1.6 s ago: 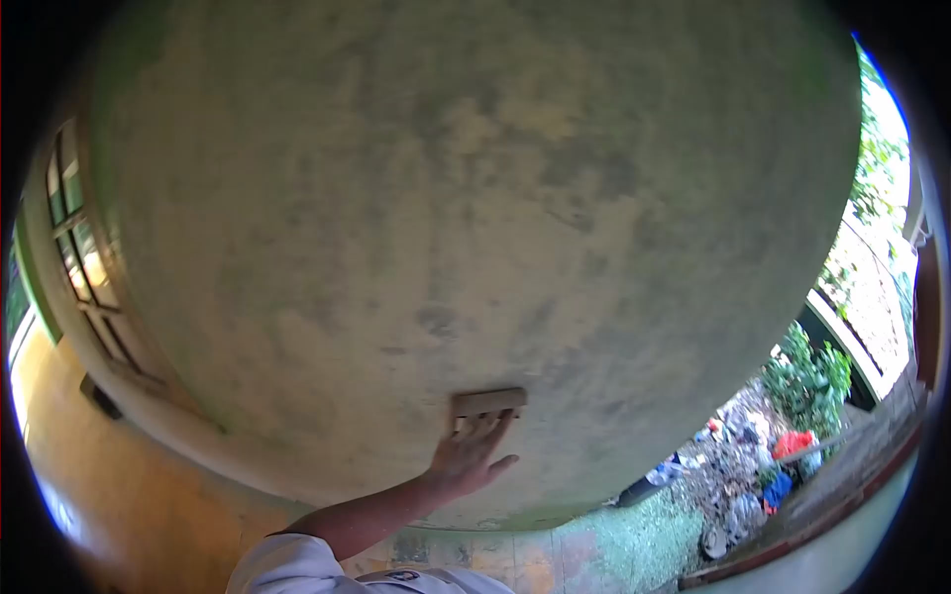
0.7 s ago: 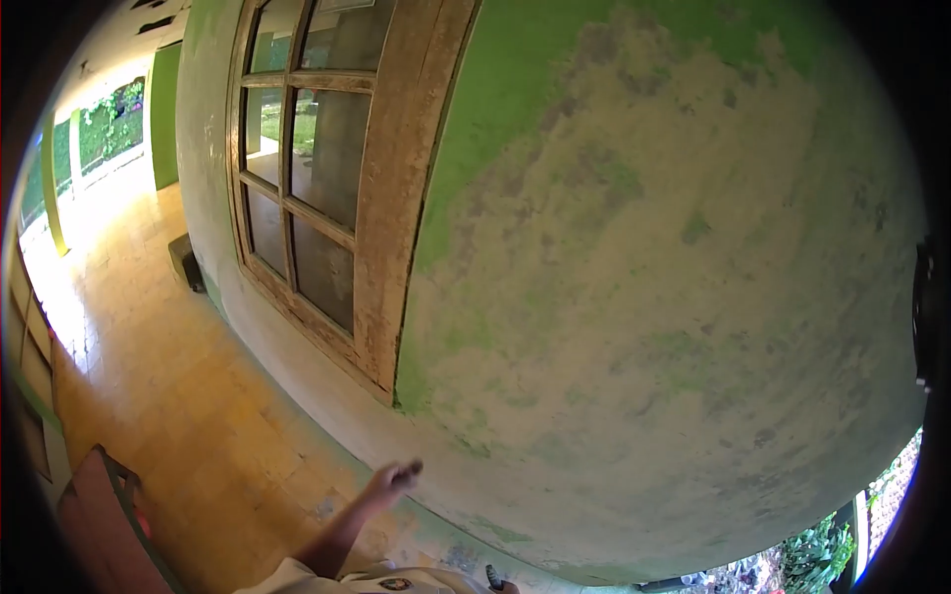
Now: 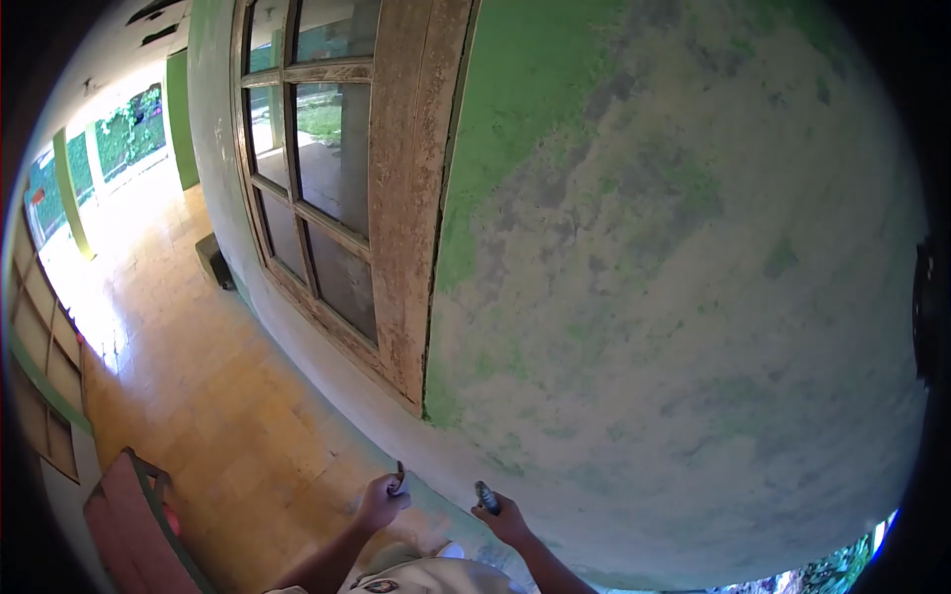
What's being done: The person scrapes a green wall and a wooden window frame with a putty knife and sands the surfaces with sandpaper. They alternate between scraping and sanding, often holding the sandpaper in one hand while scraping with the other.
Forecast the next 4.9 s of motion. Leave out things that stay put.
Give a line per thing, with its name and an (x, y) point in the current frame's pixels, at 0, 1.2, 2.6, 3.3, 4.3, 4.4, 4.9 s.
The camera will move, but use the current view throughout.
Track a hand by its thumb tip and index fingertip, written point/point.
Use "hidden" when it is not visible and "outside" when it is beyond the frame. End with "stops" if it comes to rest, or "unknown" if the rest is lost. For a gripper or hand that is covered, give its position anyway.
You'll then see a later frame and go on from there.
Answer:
gray-brown sandpaper sheet: (397, 478) (370, 332) (368, 316) stops
putty knife with green-black handle: (486, 497) (535, 229) (514, 166) (550, 211) (500, 157) (489, 154) (515, 169)
left hand: (409, 497)/(398, 495) (365, 319)/(370, 333) (380, 286)/(375, 310) stops
right hand: (474, 510)/(481, 508) (515, 230)/(555, 251) (534, 145)/(528, 160) (585, 219)/(547, 218) (470, 151)/(496, 174) (468, 145)/(488, 172) (569, 153)/(534, 172)

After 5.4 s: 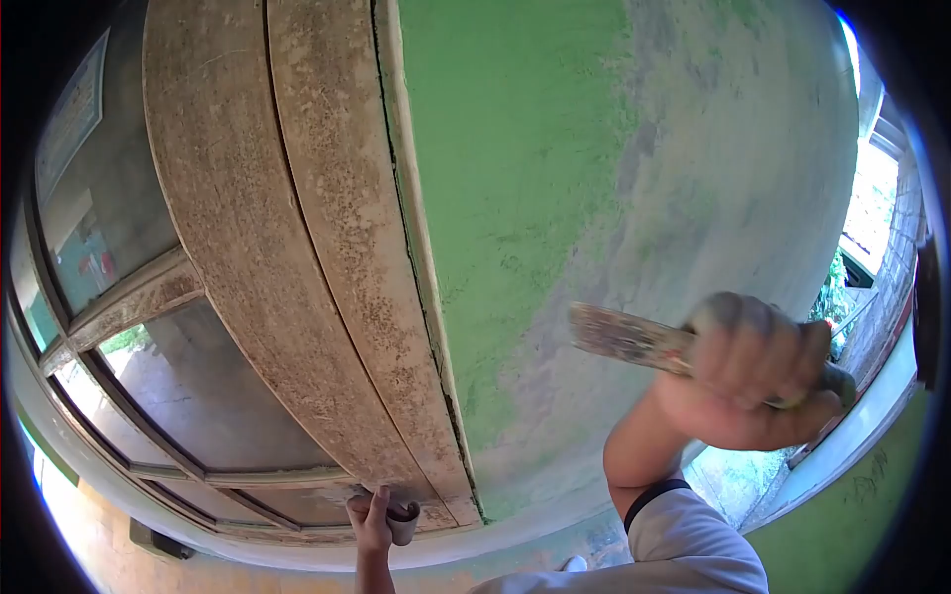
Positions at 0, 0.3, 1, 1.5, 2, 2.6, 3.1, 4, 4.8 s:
putty knife with green-black handle: (709, 356) (695, 343) (737, 389) (753, 375) (736, 364) (698, 348) (689, 330) (743, 296) (727, 279)
right hand: (830, 413)/(791, 386) (813, 390)/(760, 371) (850, 454)/(821, 439) (868, 414)/(826, 412) (850, 423)/(816, 403) (812, 367)/(763, 357) (792, 301)/(744, 339) (844, 292)/(810, 306) (850, 313)/(809, 316)

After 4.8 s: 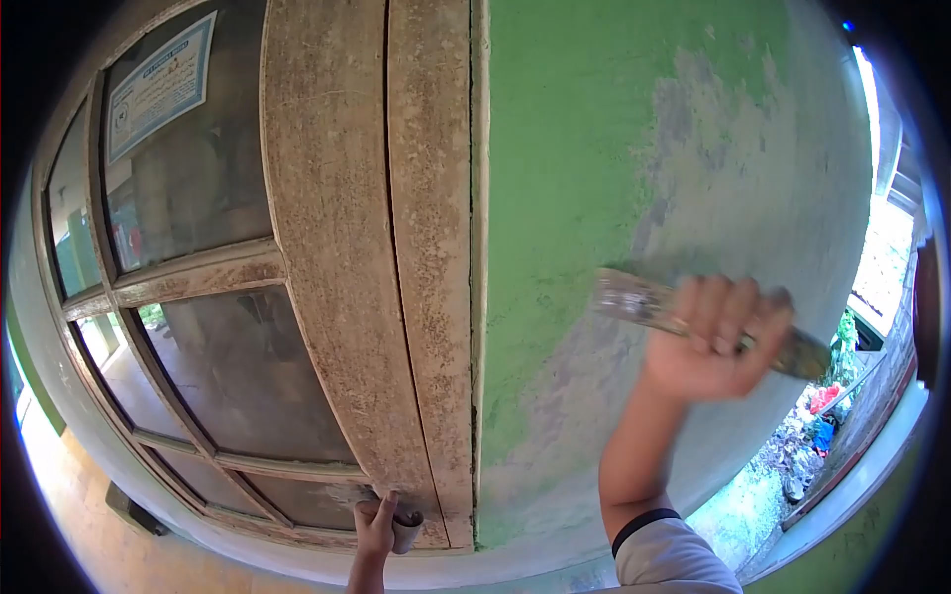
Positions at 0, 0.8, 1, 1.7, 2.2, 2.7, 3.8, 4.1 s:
putty knife with green-black handle: (710, 322) (769, 370) (709, 329) (770, 367) (759, 351) (733, 318) (744, 344) (713, 331)
right hand: (814, 348)/(776, 351) (855, 414)/(835, 408) (792, 319)/(753, 345) (848, 412)/(818, 406) (830, 357)/(801, 358) (809, 319)/(777, 323) (833, 358)/(798, 366) (795, 338)/(754, 332)

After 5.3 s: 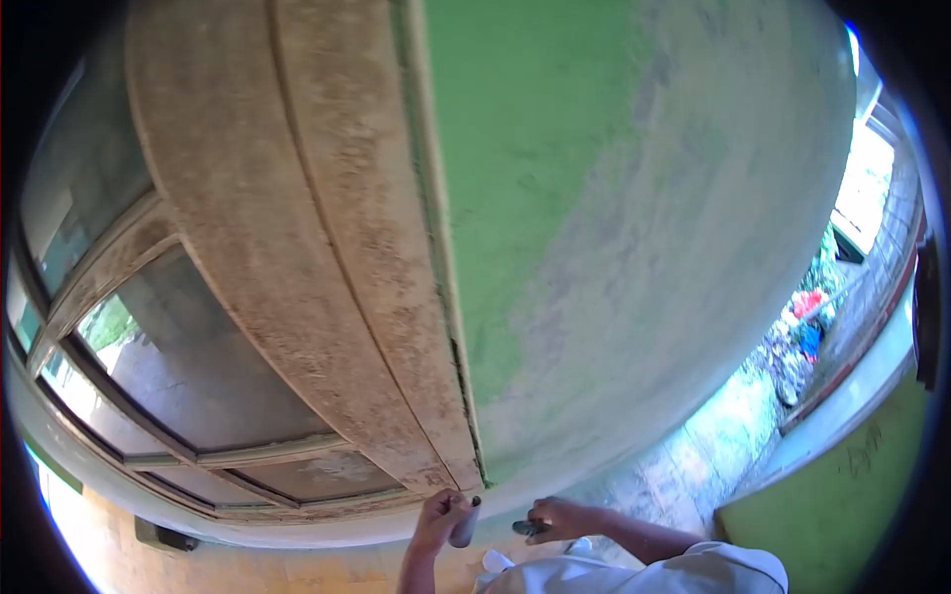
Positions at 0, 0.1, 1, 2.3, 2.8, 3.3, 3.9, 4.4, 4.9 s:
gray-brown sandpaper sheet: (465, 523) (493, 543) (664, 577) (749, 430) (754, 380) (764, 363) (773, 348) (773, 310) (768, 313)
putty knife with green-black handle: (532, 527) (556, 521) (710, 557) (770, 433) (772, 385) (778, 362) (778, 356) (770, 363) (761, 351)
left hand: (466, 504)/(466, 506) (509, 529)/(499, 523) (670, 575)/(671, 565) (749, 422)/(745, 419) (746, 375)/(744, 369) (758, 365)/(755, 355) (770, 348)/(772, 341) (781, 310)/(773, 318) (771, 292)/(764, 313)
right hand: (532, 544)/(535, 526) (558, 536)/(557, 523) (708, 579)/(705, 566) (761, 438)/(759, 436) (767, 387)/(766, 385) (775, 366)/(773, 365) (779, 352)/(772, 357) (769, 358)/(769, 373) (761, 344)/(759, 360)

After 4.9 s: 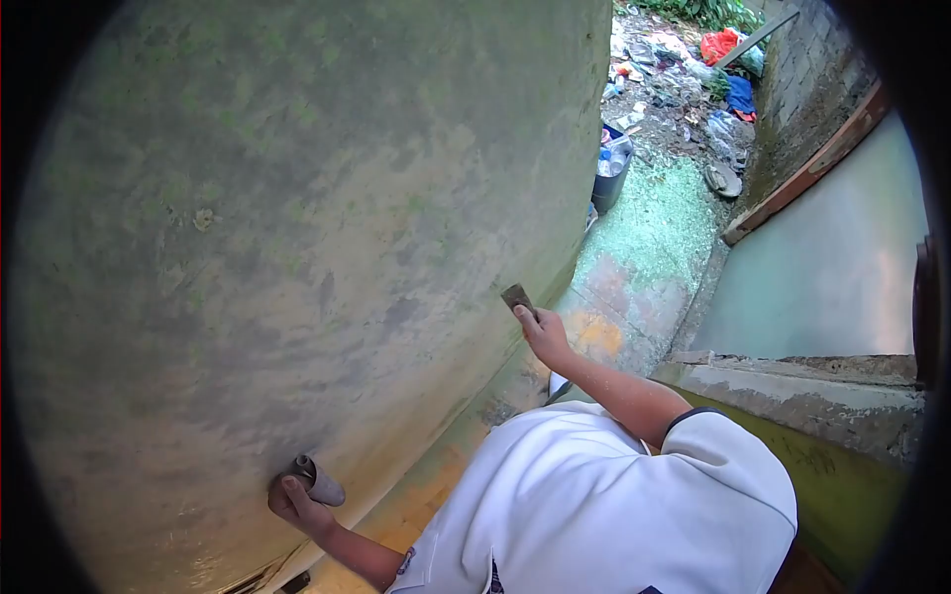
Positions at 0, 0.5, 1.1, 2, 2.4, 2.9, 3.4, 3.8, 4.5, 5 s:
gray-brown sandpaper sheet: (319, 483) (321, 481) (321, 482) (322, 481) (322, 481) (319, 487) (317, 488) (377, 501) (490, 560) (518, 482)
putty knife with green-black handle: (529, 315) (532, 313) (548, 334) (532, 324) (536, 328) (524, 363) (553, 370) (575, 378) (518, 535) (623, 374)
left hand: (281, 477)/(303, 495) (284, 473)/(303, 489) (286, 476)/(305, 483) (286, 474)/(305, 489) (287, 473)/(306, 486) (292, 474)/(308, 494) (291, 474)/(312, 495) (346, 497)/(361, 497) (482, 561)/(477, 552) (507, 486)/(503, 474)
right hand: (519, 309)/(529, 333) (522, 307)/(534, 332) (534, 321)/(549, 344) (523, 322)/(542, 345) (525, 317)/(537, 347) (524, 385)/(524, 372) (560, 401)/(554, 375) (583, 371)/(588, 349) (520, 553)/(514, 531) (608, 383)/(607, 372)

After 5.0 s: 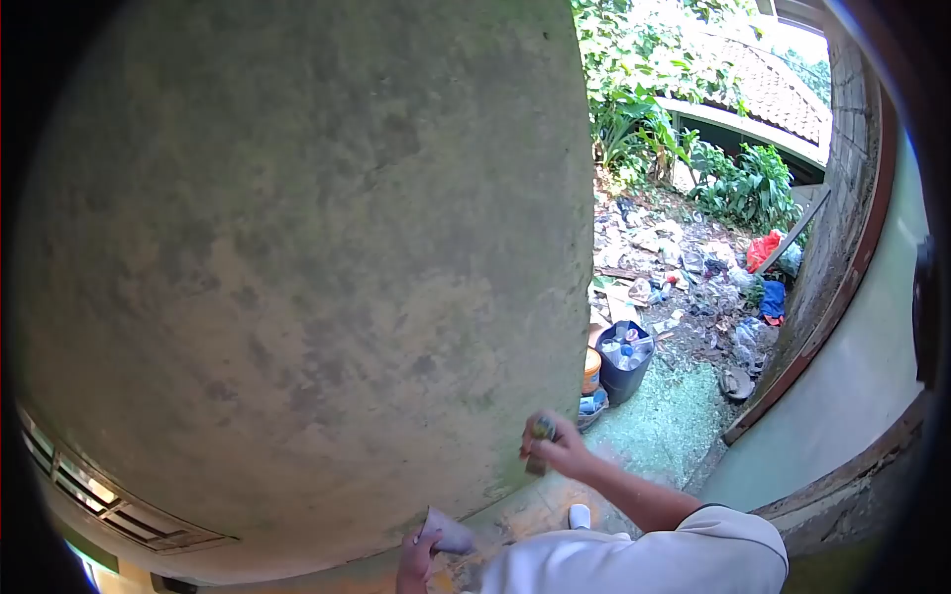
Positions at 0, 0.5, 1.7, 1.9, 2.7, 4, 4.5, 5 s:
gray-brown sandpaper sheet: (447, 533) (503, 452) (523, 468) (520, 476) (522, 491) outside outside outside
putty knife with green-black handle: (539, 441) (611, 328) (610, 267) (616, 267) (540, 428) outside outside (234, 584)
left hand: (437, 531)/(439, 524) (496, 454)/(495, 445) (518, 466)/(513, 457) (515, 475)/(513, 466) (517, 493)/(513, 495) outside outside outside
right hand: (527, 442)/(530, 438) (584, 360)/(603, 352) (597, 302)/(612, 296) (602, 290)/(615, 287) (541, 441)/(533, 430) outside outside outside/(238, 591)

